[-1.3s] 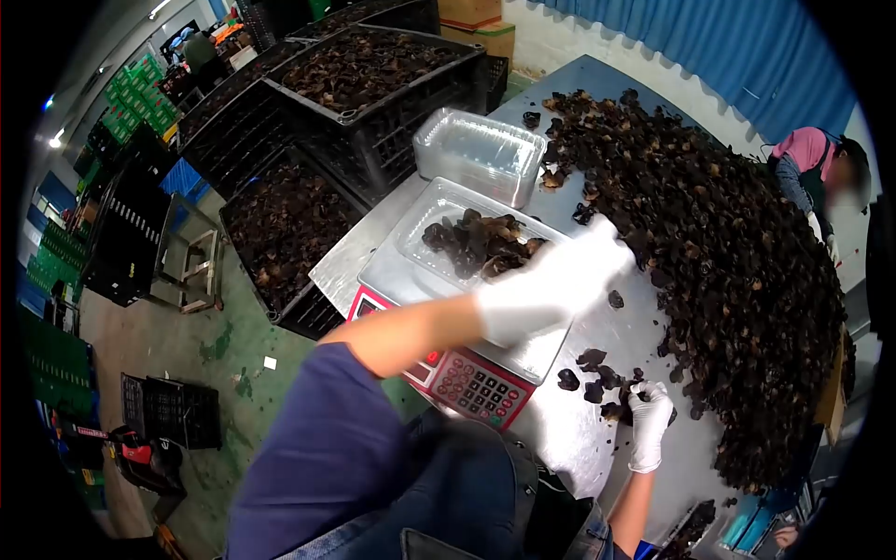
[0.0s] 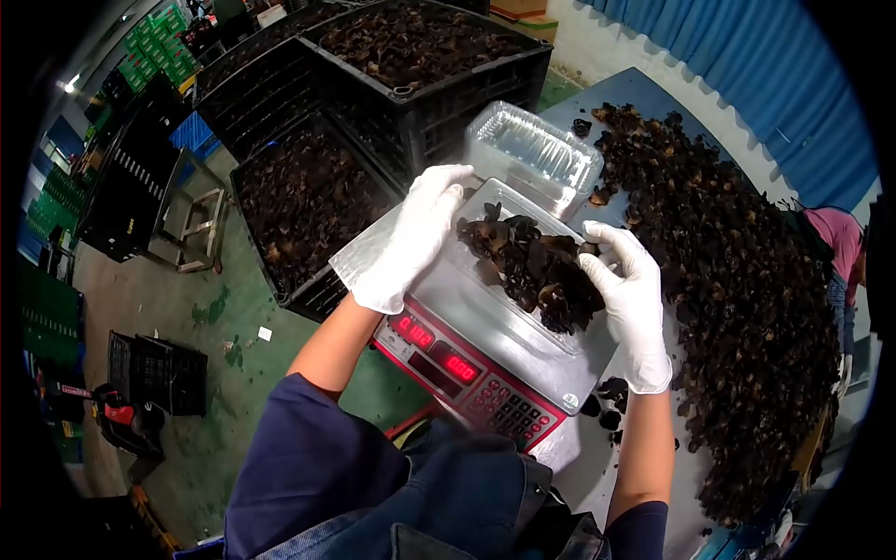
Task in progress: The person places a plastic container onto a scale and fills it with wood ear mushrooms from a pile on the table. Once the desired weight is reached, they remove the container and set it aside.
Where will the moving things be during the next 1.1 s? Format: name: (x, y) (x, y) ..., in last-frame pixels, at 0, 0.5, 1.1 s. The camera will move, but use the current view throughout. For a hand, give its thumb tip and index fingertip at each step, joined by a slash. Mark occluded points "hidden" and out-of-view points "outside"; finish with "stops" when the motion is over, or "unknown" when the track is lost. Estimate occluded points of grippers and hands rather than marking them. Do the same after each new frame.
clear plastic container of wood ear mushrooms: (528, 267) (528, 267) (552, 281)
small dark wood ear mushroom piece: (588, 252) (625, 238) (627, 245)
left hand: (452, 191)/(469, 173) (443, 179)/(458, 165) (501, 223)/(493, 203)
right hand: (584, 261)/(586, 230) (640, 260)/(639, 239) (636, 316)/(649, 309)

